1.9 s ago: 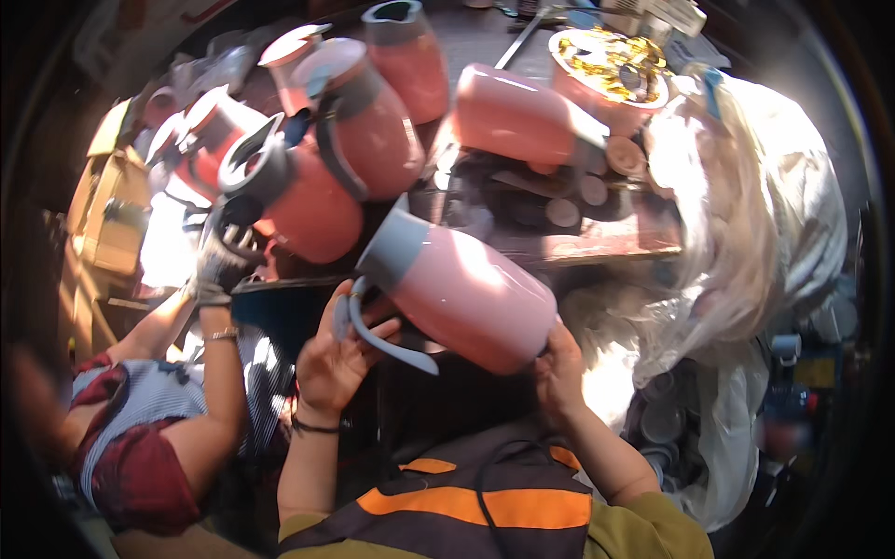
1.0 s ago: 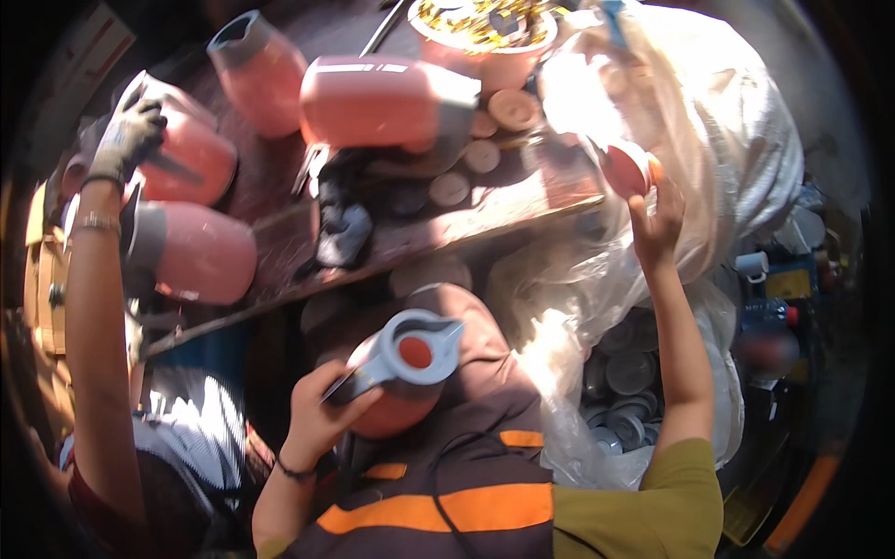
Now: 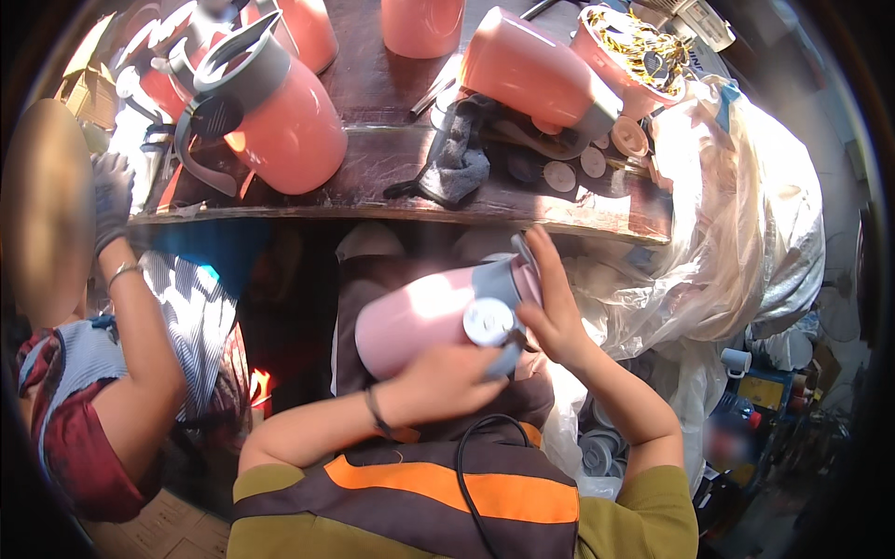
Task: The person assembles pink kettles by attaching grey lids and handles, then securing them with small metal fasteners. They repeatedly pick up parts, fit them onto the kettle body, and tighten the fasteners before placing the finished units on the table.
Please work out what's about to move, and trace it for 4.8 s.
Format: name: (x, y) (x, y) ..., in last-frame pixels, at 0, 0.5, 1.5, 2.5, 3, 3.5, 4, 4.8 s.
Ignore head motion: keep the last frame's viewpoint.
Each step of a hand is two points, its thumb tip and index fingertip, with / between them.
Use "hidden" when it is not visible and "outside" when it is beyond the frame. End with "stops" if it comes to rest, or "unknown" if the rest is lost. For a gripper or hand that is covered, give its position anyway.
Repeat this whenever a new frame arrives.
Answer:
pink kettle with grey handle: (434, 319) (422, 320) (414, 366) (232, 139) (218, 109) stops
pink kettle with grey handle: (280, 119) (280, 119) (280, 119) (280, 119) (321, 59) (409, 197) (384, 264) (442, 343)
pink lid with grey lever: (526, 274) (514, 326) (486, 303) (175, 81) (160, 58) stops
round blue tag on gold string: (215, 116) (215, 116) (215, 116) (215, 116) (273, 28) (511, 245) hidden hidden
left hand: (496, 387)/(501, 361) (440, 300)/(440, 282) (436, 365)/(423, 339) (183, 167)/(194, 166) (205, 165)/(176, 159) (283, 212)/(309, 198) (343, 314)/(368, 312) (394, 388)/(404, 349)
right hand: (516, 311)/(528, 242) (522, 371)/(531, 279) (493, 310)/(485, 260) (579, 190)/(569, 174) (311, 17)/outside (532, 263)/(532, 236) (483, 422)/(478, 412) (556, 420)/(574, 416)

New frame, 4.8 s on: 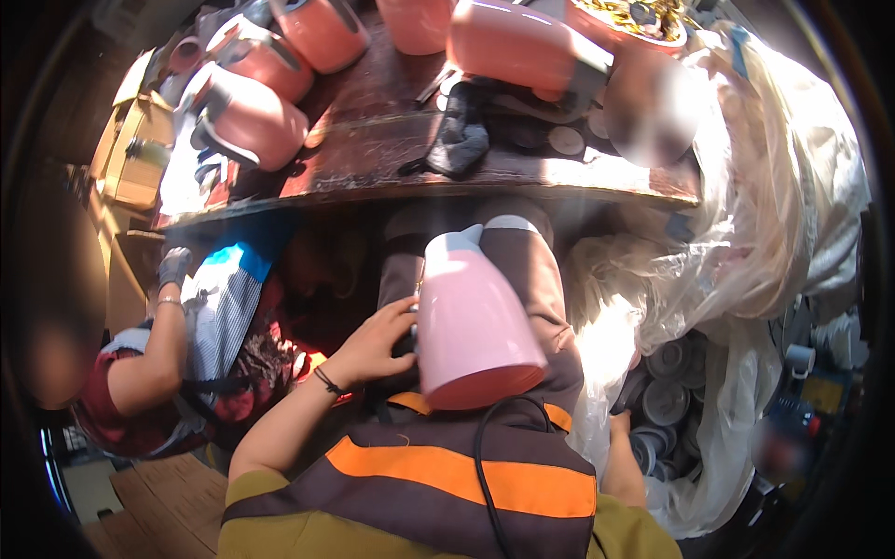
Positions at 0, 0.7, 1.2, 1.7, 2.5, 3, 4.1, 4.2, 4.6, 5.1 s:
pink kettle with grey handle: (473, 321) (475, 309) (429, 317) (399, 298) (404, 282) (403, 297) (446, 300) (452, 303) (442, 313) (458, 299)
round grey kettle base: hidden (669, 337) (555, 313) (578, 275) (508, 284) hidden hidden hidden hidden hidden
round blue tag on gold string: hidden hidden (347, 337) hidden hidden hidden (418, 274) (421, 274) (491, 262) (575, 248)
left hand: (411, 357)/(423, 320) (409, 245)/(430, 239) (357, 312)/(366, 293) (302, 252)/(331, 237) (320, 312)/(318, 239) (325, 297)/(345, 266) (474, 244)/(495, 223) (426, 210)/(451, 185) (453, 281)/(464, 253) (408, 280)/(426, 262)
right hand: (605, 413)/(625, 409) (703, 333)/(698, 327) (574, 318)/(593, 297) (603, 299)/(586, 300) (512, 257)/(487, 253) (628, 209)/(623, 200) (493, 263)/(491, 197) (503, 267)/(489, 222) (482, 285)/(455, 240) (575, 259)/(572, 248)

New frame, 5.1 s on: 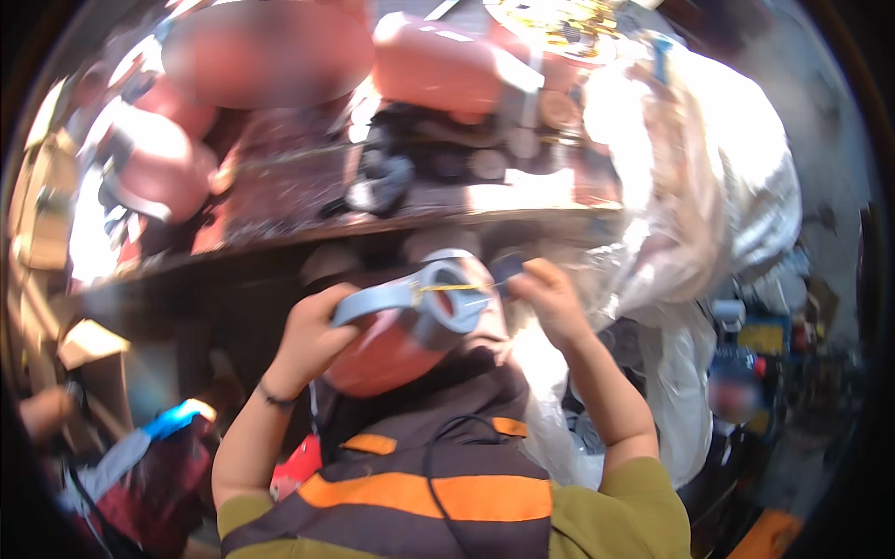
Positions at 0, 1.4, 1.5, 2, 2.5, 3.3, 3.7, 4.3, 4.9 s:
pink kettle with grey handle: (399, 335) (392, 340) (387, 346) (374, 355) (354, 340) (354, 330) (363, 343) (365, 350) (368, 357)
pink lid with grey lever: hidden (443, 276) (440, 294) (405, 369) (399, 315) (408, 296) (404, 331) (395, 303) (403, 310)
round blue tag on gold string: (509, 271) hidden hidden (402, 345) (391, 319) hidden hidden hidden hidden
left hand: (350, 330)/(365, 308) (403, 345)/(391, 315) (400, 356)/(389, 322) (386, 365)/(391, 335) (372, 343)/(382, 308) (366, 320)/(360, 285) (368, 329)/(371, 295) (386, 342)/(368, 313) (396, 358)/(398, 342)
right hand: (513, 284)/(508, 273) (456, 351)/(470, 285) (460, 353)/(469, 305) (437, 389)/(408, 339) (431, 362)/(412, 272) (427, 323)/(423, 256) (448, 373)/(426, 289) (403, 335)/(408, 260) (423, 328)/(405, 276)

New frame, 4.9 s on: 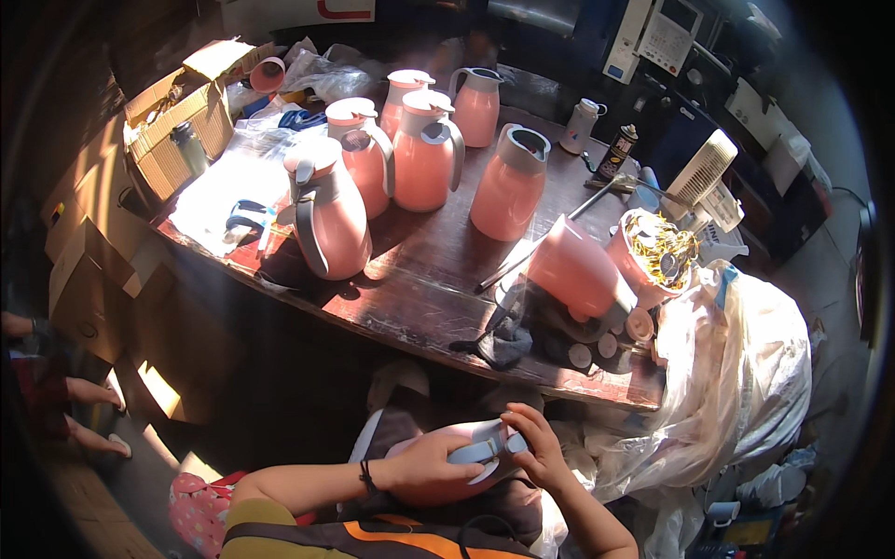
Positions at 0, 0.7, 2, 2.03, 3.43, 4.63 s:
pink kettle with grey handle: (450, 464) (451, 467) (452, 455) (450, 447) (377, 197) (377, 197)
pink kettle with grey handle: (579, 271) (579, 271) (579, 271) (579, 271) (578, 276) (491, 450)
pink lid with grey lever: (513, 440) (512, 435) (509, 410) (504, 399) (371, 135) (371, 135)
left hand: (481, 471)/(477, 462) (490, 454)/(479, 444) (437, 438)/(436, 426) (424, 428)/(424, 416) (437, 283)/(440, 261) (458, 454)/(452, 446)
right hand: (508, 458)/(507, 418) (506, 444)/(513, 412) (540, 438)/(545, 411) (537, 441)/(540, 417) (628, 309)/(623, 308) (514, 544)/(513, 547)

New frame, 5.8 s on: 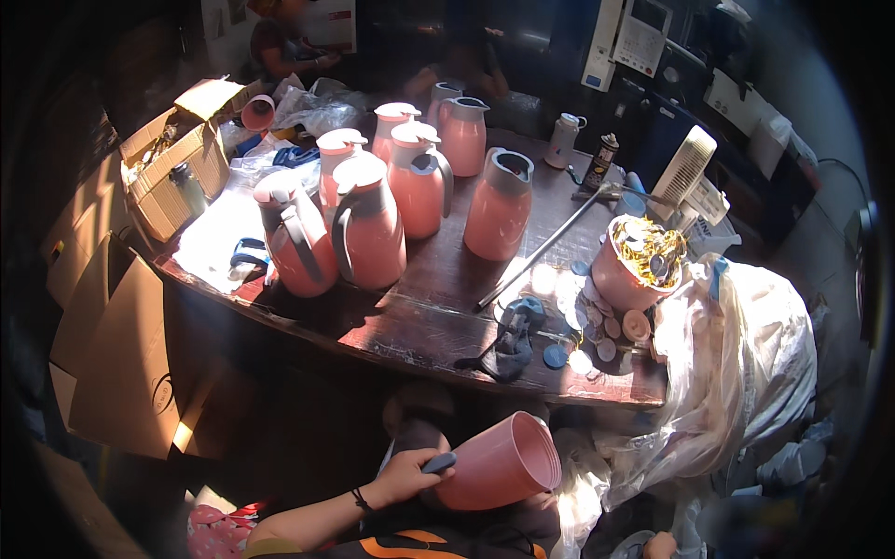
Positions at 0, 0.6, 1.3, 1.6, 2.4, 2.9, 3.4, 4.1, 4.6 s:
pink kettle with grey handle: (496, 465) (498, 475) (489, 465) (479, 469) (507, 475) (518, 461) (519, 443) (511, 449) (488, 461)
round grey kettle base: (633, 548) (548, 468) (544, 450) (535, 460) (569, 468) (575, 469) (583, 436) (561, 446) (557, 468)
left hand: (454, 474)/(448, 472) (455, 488)/(454, 482) (456, 477)/(451, 473) (444, 452)/(441, 443) (425, 490)/(413, 462) (453, 450)/(449, 436) (421, 437)/(435, 440) (464, 465)/(447, 448) (405, 429)/(421, 439)
right hand: (644, 538)/(652, 541) (567, 471)/(564, 451) (543, 491)/(545, 474) (535, 510)/(533, 493) (560, 485)/(567, 464) (574, 480)/(572, 466) (590, 473)/(585, 453) (578, 451)/(554, 442) (556, 513)/(562, 472)

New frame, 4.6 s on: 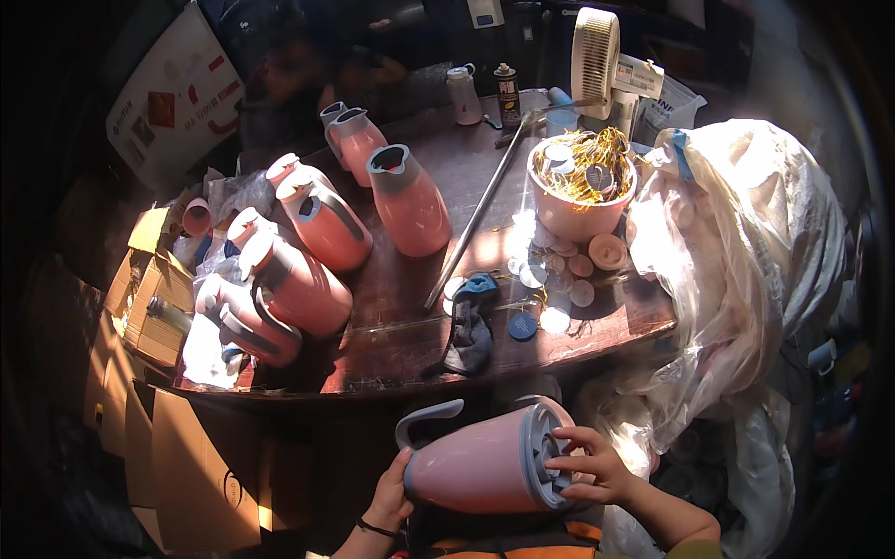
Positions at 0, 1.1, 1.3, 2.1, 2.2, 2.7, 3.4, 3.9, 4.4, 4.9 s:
pink kettle with grey handle: (478, 464) (478, 456) (465, 449) (472, 450) (471, 460) (448, 442) (479, 462) (485, 458) (476, 465) (472, 472)
round grey kettle base: (545, 456) (576, 457) (550, 453) hidden hidden hidden hidden hidden hidden hidden
left hand: (404, 451)/(426, 455) (408, 467)/(400, 449) (397, 465)/(392, 442) (403, 458)/(398, 440) (400, 467)/(393, 451) (383, 463)/(392, 440) (450, 476)/(458, 436) (447, 469)/(446, 453) (452, 478)/(453, 457) (469, 477)/(471, 460)
right hand: (561, 503)/(550, 461) (552, 445)/(539, 444) (553, 463)/(557, 419) (522, 459)/(515, 462) (515, 469)/(507, 478) (542, 391)/(538, 389) (707, 295)/(705, 287) (722, 320)/(732, 287) (721, 313)/(730, 289) (530, 474)/(530, 434)

